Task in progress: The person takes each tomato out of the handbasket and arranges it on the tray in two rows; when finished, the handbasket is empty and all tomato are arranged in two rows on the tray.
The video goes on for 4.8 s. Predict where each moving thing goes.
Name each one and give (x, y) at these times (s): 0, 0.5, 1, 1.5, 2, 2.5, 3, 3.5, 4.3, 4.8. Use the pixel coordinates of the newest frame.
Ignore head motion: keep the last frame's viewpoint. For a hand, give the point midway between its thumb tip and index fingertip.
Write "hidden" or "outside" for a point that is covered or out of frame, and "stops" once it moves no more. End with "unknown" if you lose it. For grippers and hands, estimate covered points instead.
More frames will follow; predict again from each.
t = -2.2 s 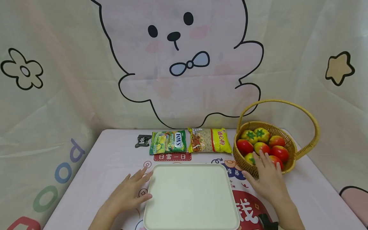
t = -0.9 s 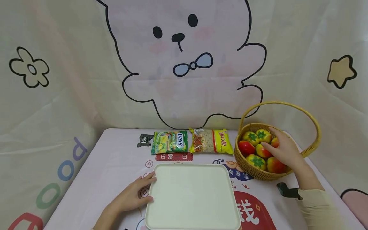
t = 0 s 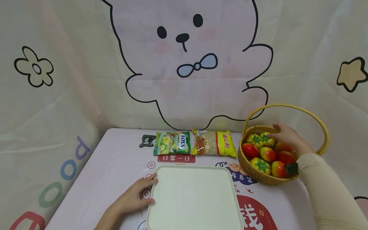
yellow-red tomato with green stem: (267, 139) (267, 139) (267, 139) (265, 139) (266, 140) (266, 139) (268, 136) (267, 133) (260, 137) (248, 141)
right hand: (273, 129) (269, 133) (269, 135) (269, 139) (271, 140) (270, 140) (271, 138) (272, 133) (264, 137) (253, 141)

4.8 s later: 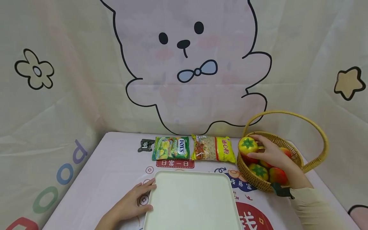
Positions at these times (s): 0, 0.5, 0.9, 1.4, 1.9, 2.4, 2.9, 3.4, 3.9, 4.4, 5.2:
yellow-red tomato with green stem: (248, 146) (225, 153) (204, 161) (186, 167) (175, 174) (170, 175) stops
right hand: (253, 146) (229, 152) (208, 160) (189, 166) (177, 173) (172, 174) (172, 175) (172, 175) (173, 175) (181, 169) (233, 143)

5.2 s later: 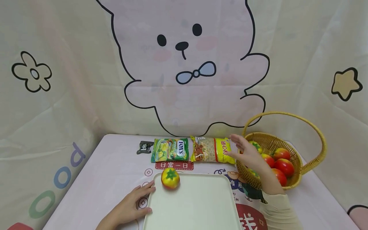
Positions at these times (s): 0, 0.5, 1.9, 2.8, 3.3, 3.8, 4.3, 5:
yellow-red tomato with green stem: (255, 148) (255, 148) (255, 148) (253, 147) (255, 141) (255, 138) (249, 145) (223, 154)
right hand: (232, 144) (257, 135) (256, 144) (257, 146) (257, 140) (256, 137) (251, 143) (224, 154)

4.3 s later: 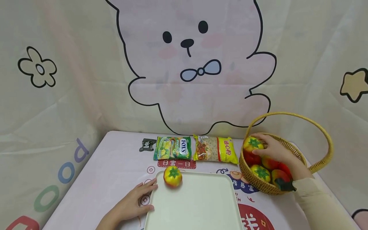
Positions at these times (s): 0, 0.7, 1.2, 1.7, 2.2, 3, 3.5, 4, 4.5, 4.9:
yellow-red tomato with green stem: (253, 146) (226, 154) (207, 163) (196, 169) (193, 173) (190, 176) stops
right hand: (254, 143) (227, 153) (209, 162) (197, 167) (194, 171) (192, 173) (193, 173) (203, 169) (223, 160) (243, 151)

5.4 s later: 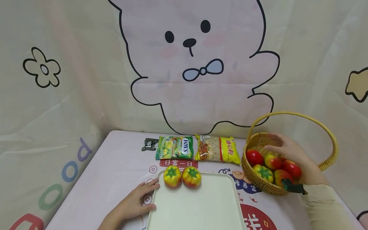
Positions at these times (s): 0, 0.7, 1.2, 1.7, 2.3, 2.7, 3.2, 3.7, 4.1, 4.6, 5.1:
yellow-red tomato with green stem: hidden hidden hidden (286, 153) (280, 146) (273, 144) (261, 146) (248, 153) (235, 158) (218, 168) (211, 175)

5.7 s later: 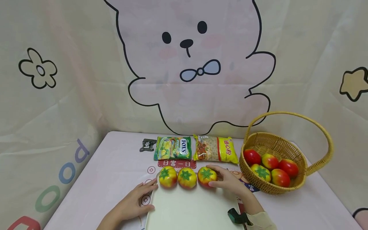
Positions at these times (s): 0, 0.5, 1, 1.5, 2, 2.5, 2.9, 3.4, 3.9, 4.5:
right hand: (210, 175) (210, 176) (211, 176) (214, 173) (226, 166) (249, 153) (266, 144) (266, 146) (267, 157) (268, 159)

